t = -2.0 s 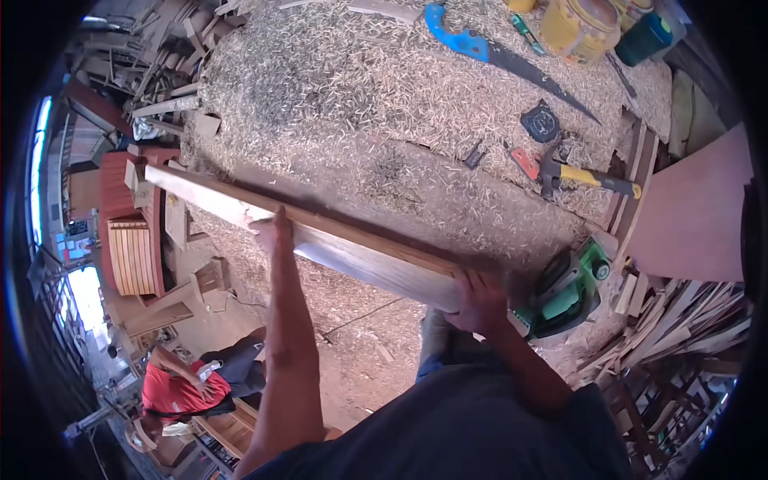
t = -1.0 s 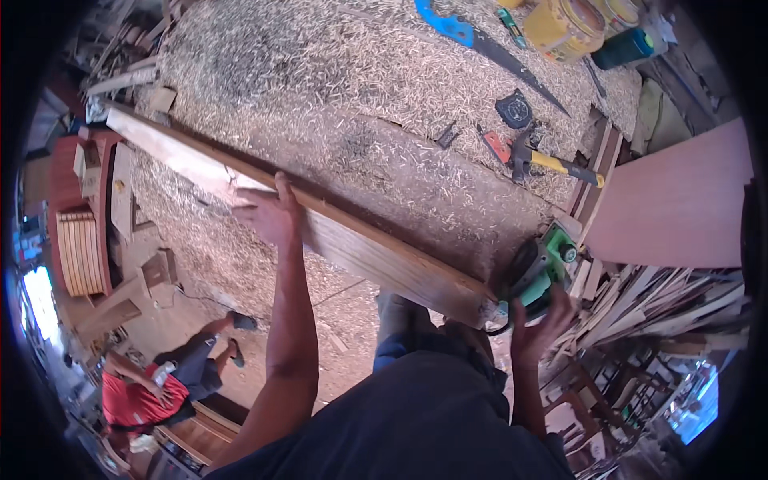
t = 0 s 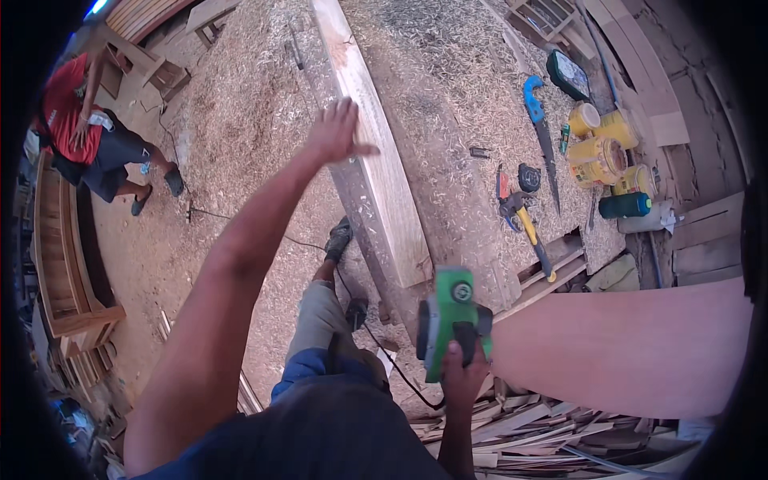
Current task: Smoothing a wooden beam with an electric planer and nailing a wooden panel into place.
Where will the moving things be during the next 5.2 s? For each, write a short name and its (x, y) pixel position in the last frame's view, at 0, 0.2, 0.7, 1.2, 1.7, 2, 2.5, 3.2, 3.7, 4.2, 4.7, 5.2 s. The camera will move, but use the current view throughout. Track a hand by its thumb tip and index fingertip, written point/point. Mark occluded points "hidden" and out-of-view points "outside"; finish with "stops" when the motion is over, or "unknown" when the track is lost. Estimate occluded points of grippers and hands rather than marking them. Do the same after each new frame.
green corded electric planer: (455, 322) (423, 300) (404, 249) (388, 185) (355, 94) (335, 53) (405, 238) (401, 196) (378, 139) (353, 80) (349, 80) (432, 308)
left hand: (378, 157)/(352, 101) (371, 144)/(348, 85) (373, 149)/(348, 90) (327, 118)/(346, 121) (322, 129)/(350, 131) (327, 130)/(352, 134) (351, 126)/(348, 116) (353, 132)/(350, 118) (356, 141)/(352, 127) (360, 149)/(357, 134) (357, 136)/(354, 125) (354, 126)/(350, 115)
right hand: (454, 340)/(455, 343) (419, 326)/(431, 325) (401, 269)/(413, 276) (385, 197)/(400, 205) (348, 81)/(364, 93) (327, 22)/(340, 38) (409, 257)/(420, 253) (399, 208)/(411, 215) (377, 134)/(392, 145) (350, 57)/(363, 72) (343, 49)/(354, 67) (428, 340)/(444, 338)

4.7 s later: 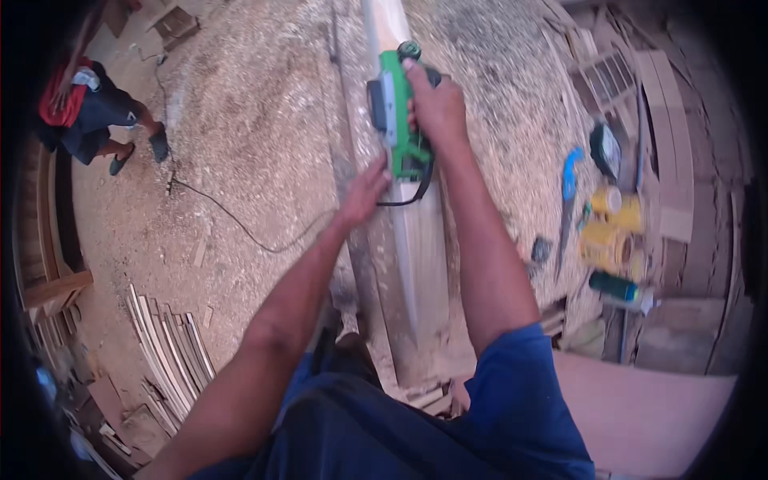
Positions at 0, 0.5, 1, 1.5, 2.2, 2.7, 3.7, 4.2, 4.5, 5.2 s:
green corded electric planer: (402, 114) (431, 371) (431, 335) (423, 234) (398, 69) (403, 88) (443, 339) (435, 233) (427, 155) (399, 12)
left hand: (387, 173)/(382, 152) (387, 163)/(382, 142) (386, 166)/(380, 145) (385, 176)/(377, 153) (387, 186)/(384, 168) (387, 179)/(381, 160) (386, 165)/(380, 144) (385, 176)/(378, 153) (386, 183)/(380, 160) (390, 192)/(382, 169)
right hand: (409, 75)/(412, 99) (424, 400)/(436, 396) (426, 363)/(437, 362) (422, 247)/(431, 253) (407, 39)/(411, 59) (406, 46)/(410, 75) (444, 369)/(449, 370) (438, 243)/(444, 251) (437, 138)/(437, 156) outside

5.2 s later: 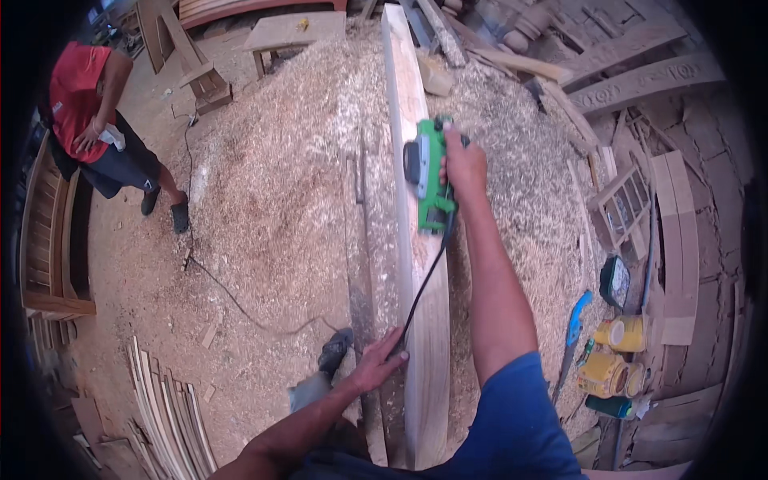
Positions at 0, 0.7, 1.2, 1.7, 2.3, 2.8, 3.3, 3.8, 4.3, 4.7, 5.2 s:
green corded electric planer: (432, 172) (426, 457) (429, 417) (427, 294) (410, 118) (406, 102) (419, 161) (428, 206) (411, 99) (403, 66) (399, 45)
left hand: (404, 354)/(399, 327) (348, 434)/(356, 425) (343, 419)/(341, 407) (344, 367)/(341, 360) (338, 267)/(331, 253) (402, 229)/(455, 225) (409, 314)/(464, 304) (408, 375)/(467, 367) (469, 287)/(474, 267) (465, 284)/(455, 280) (458, 293)/(453, 290)
right hand: (445, 124)/(444, 153) (426, 475)/(433, 469) (431, 423)/(436, 426) (436, 278)/(437, 292) (416, 82)/(420, 107) (414, 67)/(417, 90) (425, 125)/(429, 149) (431, 181)/(435, 203) (417, 70)/(420, 90) (410, 38)/(412, 57) (402, 16)/(406, 34)

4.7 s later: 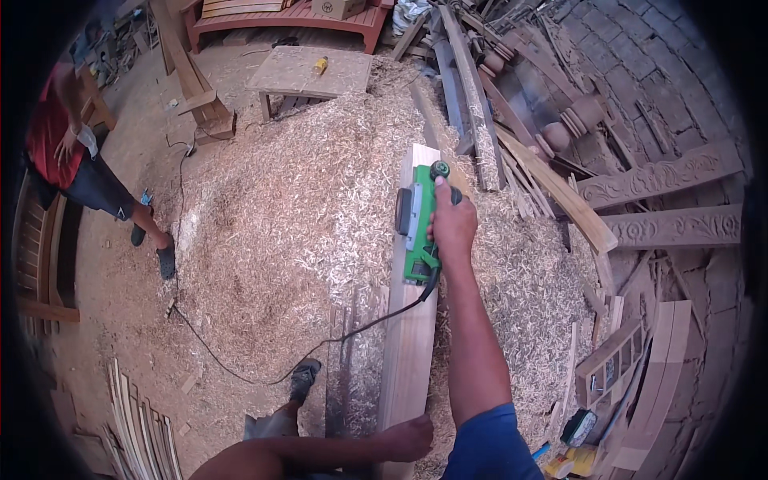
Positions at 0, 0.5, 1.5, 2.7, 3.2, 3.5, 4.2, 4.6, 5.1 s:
long pale wooden beam: (408, 348) (408, 348) (408, 348) (362, 452) (354, 419) (358, 410) (372, 402) (383, 395) (383, 395)
green corded electric planer: (422, 223) (424, 174) (425, 442) hidden outside outside outside outside outside
left hand: (430, 450)/(422, 442) (422, 452)/(419, 446) outside outside outside outside outside/(384, 459) unknown
right hand: (441, 180)/(437, 207) (438, 126)/(437, 156) (456, 439)/(445, 432) unknown

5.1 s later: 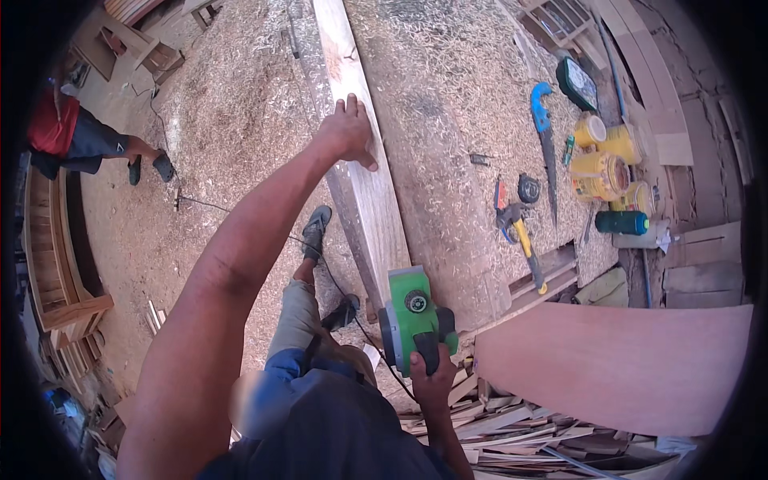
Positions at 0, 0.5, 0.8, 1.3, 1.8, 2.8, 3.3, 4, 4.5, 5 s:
green corded electric planer: (415, 319) (406, 267) (396, 225) (381, 182) (371, 143) (332, 2) outside outside outside outside
left hand: (372, 172)/(356, 101) (366, 176)/(354, 106) (369, 162)/(355, 107) (392, 309)/(394, 307) (317, 290)/(315, 285) (223, 113)/(218, 115) (320, 97)/(323, 88) (360, 36)/(359, 35) (357, 19)/(362, 21) (353, 37)/(362, 31)
right hand: (413, 353)/(424, 352) (400, 298)/(418, 297) (379, 244)/(397, 249) (377, 174)/(393, 182) (371, 129)/(383, 143) outside outside outside outside outside

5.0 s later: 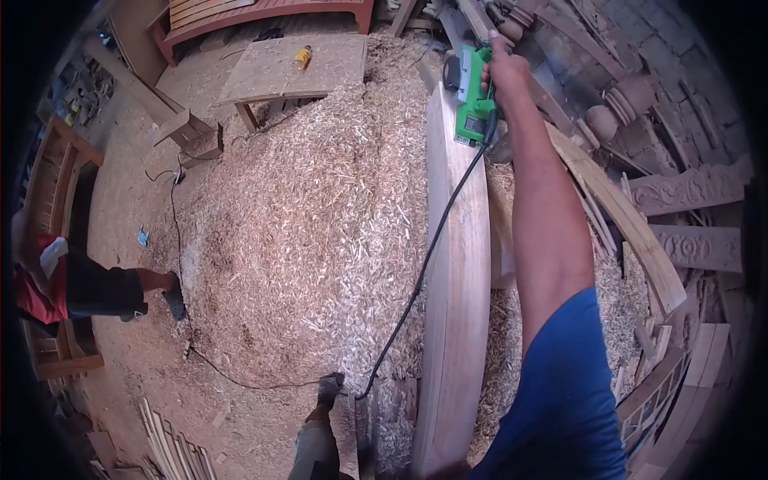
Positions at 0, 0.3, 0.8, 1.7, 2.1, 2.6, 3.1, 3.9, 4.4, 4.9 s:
green corded electric planer: (473, 94) (501, 208) outside outside outside outside outside outside outside outside
left hand: (445, 477)/(459, 462) outside/(458, 478) outside outside outside outside outside outside outside outside
right hand: (486, 32)/(486, 58) (584, 177)/(548, 199) outside unknown

